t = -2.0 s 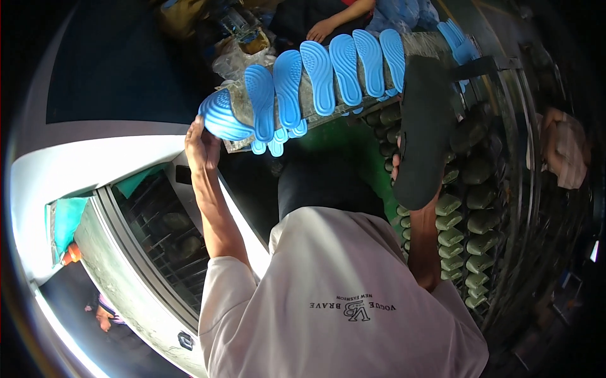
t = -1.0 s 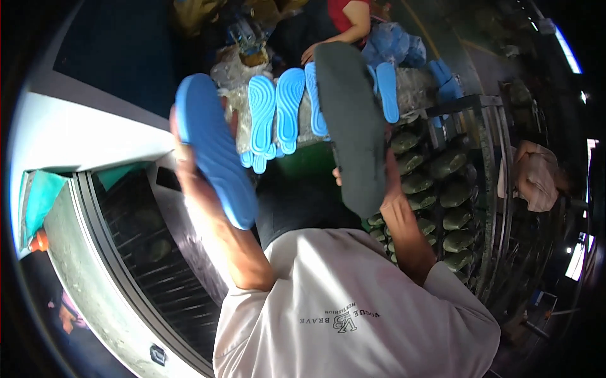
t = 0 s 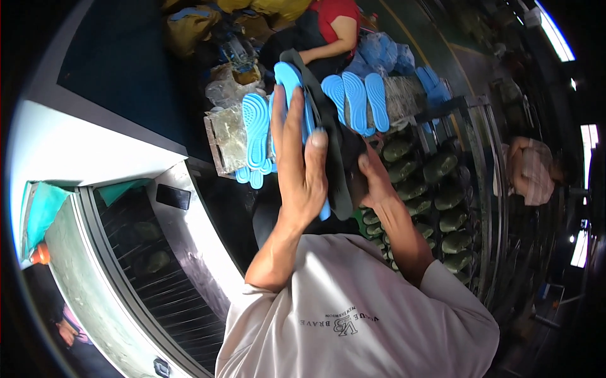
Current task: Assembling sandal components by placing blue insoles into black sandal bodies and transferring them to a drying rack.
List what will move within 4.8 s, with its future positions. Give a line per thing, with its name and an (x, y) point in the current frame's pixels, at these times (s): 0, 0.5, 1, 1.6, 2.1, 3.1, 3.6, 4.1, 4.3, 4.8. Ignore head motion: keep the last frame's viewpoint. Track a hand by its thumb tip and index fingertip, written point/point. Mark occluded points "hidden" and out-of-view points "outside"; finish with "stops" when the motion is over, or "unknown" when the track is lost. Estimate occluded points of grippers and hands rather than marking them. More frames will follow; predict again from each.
blue insole: (305, 128) (333, 109) (320, 111) (289, 160) hidden hidden hidden hidden hidden hidden
blue insole: (255, 129) (255, 129) (255, 129) (255, 129) (255, 129) (255, 129) (261, 125) (301, 130) (343, 145) (332, 139)
black sandal on last: (333, 137) (361, 129) (346, 131) (305, 149) (206, 220) hidden hidden hidden hidden hidden
black sandal on last: hidden hidden hidden hidden hidden (446, 156) (442, 155) (402, 163) (379, 155) (346, 154)
left hand: (323, 135)/(301, 92) (331, 179)/(348, 160) (321, 176)/(331, 164) (285, 157)/(250, 103) (218, 229)/(196, 225) (233, 138)/(232, 131) (244, 113)/(246, 116) (293, 116)/(288, 89) (320, 130)/(310, 94) (326, 162)/(319, 114)
right hand: (367, 159)/(341, 130) (369, 124)/(346, 115) (356, 125)/(336, 120) (341, 158)/(309, 141) (242, 236)/(228, 227) (449, 150)/(467, 155) (445, 152)/(458, 154) (424, 184)/(394, 168) (415, 188)/(379, 163) (389, 193)/(365, 151)

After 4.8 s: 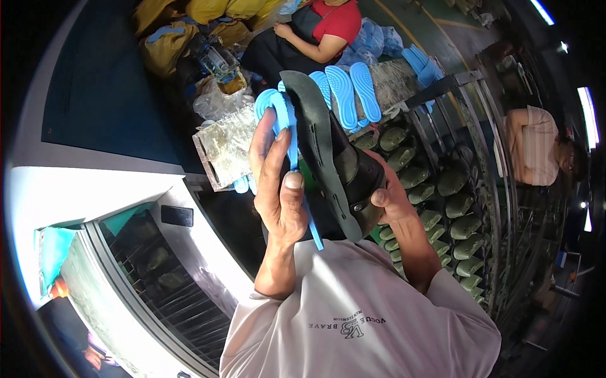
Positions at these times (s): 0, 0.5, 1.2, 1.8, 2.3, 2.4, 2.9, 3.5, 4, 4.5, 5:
blue insole: (294, 159) (301, 148) (342, 123) (306, 153) hidden hidden hidden hidden hidden hidden hidden
blue insole: (268, 106) (268, 106) (268, 106) (268, 106) (268, 106) (268, 106) (268, 106) (268, 106) (265, 125) (282, 133) (271, 158)
black sandal on last: (329, 159) (338, 160) (361, 133) (333, 154) (195, 226) (204, 259) hidden hidden hidden hidden hidden
black sandal on last: hidden hidden hidden hidden hidden hidden hidden (449, 151) (448, 162) (380, 143) (338, 135)
left hand: (298, 179)/(284, 129) (309, 168)/(296, 124) (356, 209)/(353, 161) (318, 207)/(292, 157) (233, 235)/(195, 237) (208, 262)/(192, 264) (170, 280)/(164, 281) (254, 120)/(249, 119) (241, 124)/(245, 119) (230, 133)/(266, 90) (279, 192)/(240, 113)
right hand: (377, 196)/(351, 150) (374, 192)/(351, 151) (378, 138)/(352, 132) (346, 154)/(319, 154) (245, 256)/(229, 238) (248, 262)/(234, 252) (414, 161)/(414, 151) (447, 157)/(467, 149) (464, 171)/(455, 168) (398, 158)/(366, 153) (388, 171)/(334, 142)

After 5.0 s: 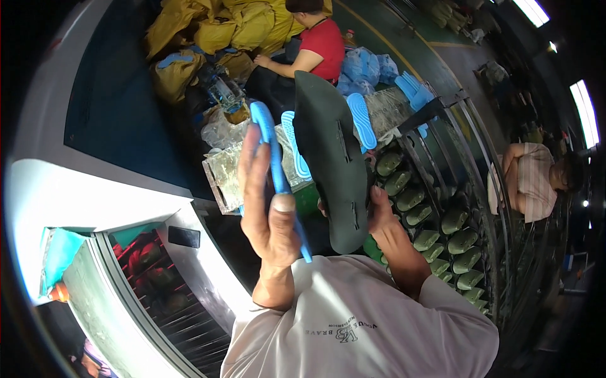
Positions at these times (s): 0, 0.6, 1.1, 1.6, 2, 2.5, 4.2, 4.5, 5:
blue insole: (278, 175) (284, 165) (328, 139) (324, 143) (310, 140) (294, 194) hidden hidden hidden
blue insole: (294, 145) (294, 145) (294, 145) (294, 145) (294, 145) (294, 145) (294, 142) (302, 138) (306, 153)
black sandal on last: (333, 161) (324, 173) (356, 154) (350, 156) (338, 158) (316, 190) hidden hidden hidden
black sandal on last: hidden hidden hidden hidden hidden hidden (451, 197) (453, 202) (382, 175)
left hand: (284, 201)/(253, 141) (302, 193)/(280, 142) (334, 193)/(333, 154) (328, 200)/(334, 189) (325, 201)/(339, 179) (293, 197)/(265, 157) (283, 129)/(284, 134) (286, 127)/(286, 130) (277, 137)/(293, 116)
right hand: (377, 189)/(330, 167) (357, 195)/(329, 156) (367, 146)/(341, 144) (359, 148)/(339, 146) (344, 149)/(322, 151) (333, 185)/(306, 175) (445, 200)/(464, 194) (457, 201)/(462, 200) (411, 190)/(376, 181)

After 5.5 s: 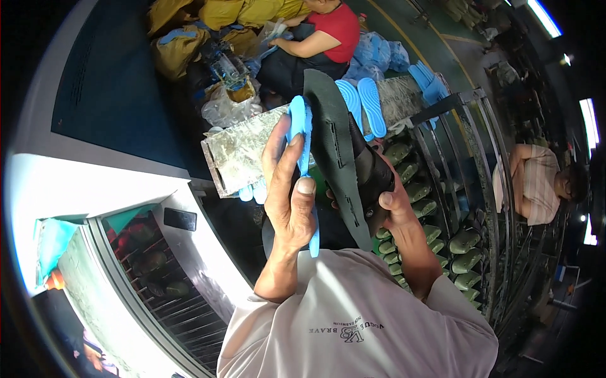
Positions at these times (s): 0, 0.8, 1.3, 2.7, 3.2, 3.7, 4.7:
blue insole: (305, 165) (335, 154) (342, 132) hidden hidden hidden hidden
blue insole: (331, 115) (331, 115) (331, 115) (331, 115) (331, 115) (333, 116) (269, 175)
black sandal on last: (347, 161) (357, 149) (366, 144) hidden hidden hidden hidden
black sandal on last: hidden hidden hidden hidden hidden (462, 218) (351, 149)
left hand: (308, 184)/(295, 134) (336, 140)/(326, 105) (354, 201)/(364, 172) (173, 286)/(170, 283) (299, 118)/(298, 114) (317, 100)/(317, 104) (210, 163)/(255, 107)
right hand: (384, 200)/(349, 155) (373, 159)/(356, 145) (376, 142)/(351, 140) (373, 182)/(371, 175) (473, 235)/(482, 231) (457, 216)/(474, 217) (396, 163)/(348, 161)

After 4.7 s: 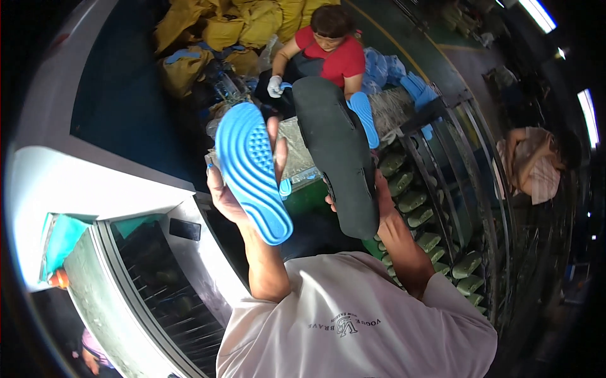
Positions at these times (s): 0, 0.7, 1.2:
blue insole: (254, 172) (164, 233) (173, 237)
black sandal on last: (338, 156) (255, 181) (254, 190)
left hand: (208, 166)/(247, 119) (202, 241)/(179, 190) (207, 215)/(180, 179)
right hand: (381, 167)/(336, 167) (301, 210)/(269, 168) (279, 209)/(263, 166)

